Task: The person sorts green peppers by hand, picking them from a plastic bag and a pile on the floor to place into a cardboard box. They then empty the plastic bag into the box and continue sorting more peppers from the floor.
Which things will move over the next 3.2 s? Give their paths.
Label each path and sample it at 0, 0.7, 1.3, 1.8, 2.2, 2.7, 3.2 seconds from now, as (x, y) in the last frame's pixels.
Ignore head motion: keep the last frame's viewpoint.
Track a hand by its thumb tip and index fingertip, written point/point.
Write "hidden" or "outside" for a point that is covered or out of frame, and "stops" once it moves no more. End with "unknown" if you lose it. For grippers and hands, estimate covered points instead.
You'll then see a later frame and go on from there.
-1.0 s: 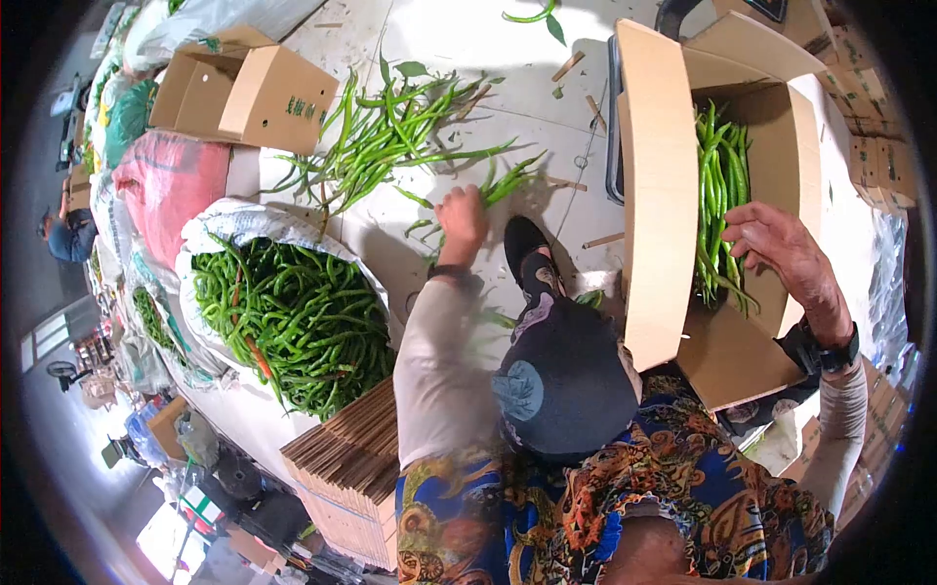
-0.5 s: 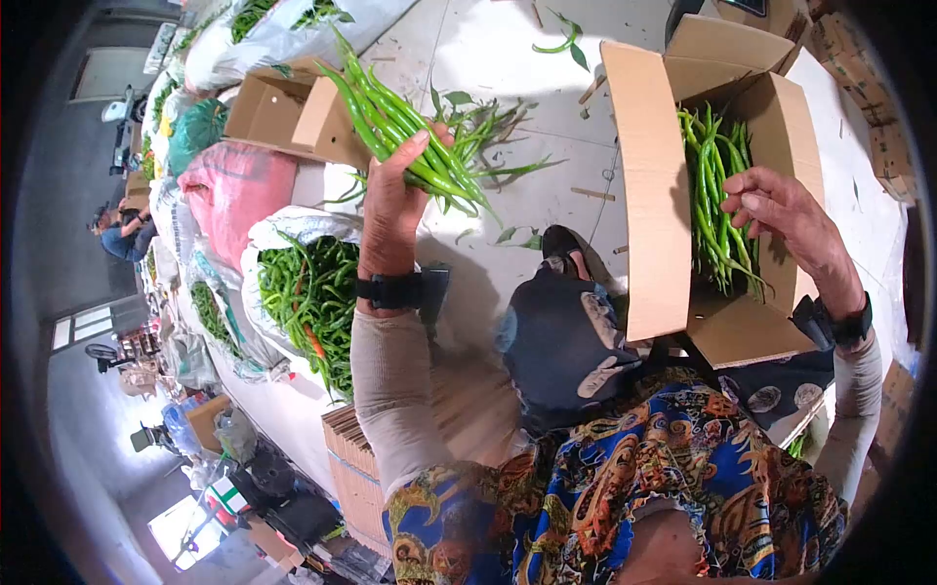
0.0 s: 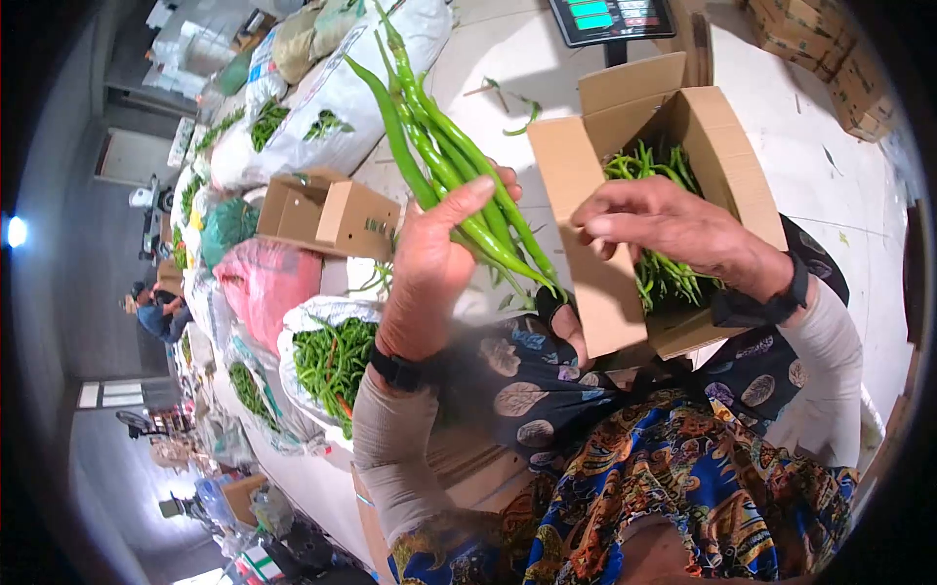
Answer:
bunch of long green peppers: (447, 168) (562, 219) (591, 235) (567, 227) (565, 230) (546, 231) (589, 240)
long curved green pepper: hidden hidden hidden (583, 217) (590, 224) (662, 199) hidden
left hand: (479, 187)/(483, 162) (606, 244)/(597, 224) (629, 248)/(624, 234) (605, 241)/(599, 223) (593, 227)/(604, 217) (571, 227)/(578, 214) (619, 243)/(632, 236)
right hand: (594, 226)/(591, 237) (708, 205)/(719, 211) (632, 202)/(644, 210) (637, 189)/(649, 197) (628, 246)/(632, 256) (651, 212)/(655, 209) (625, 218)/(620, 227)

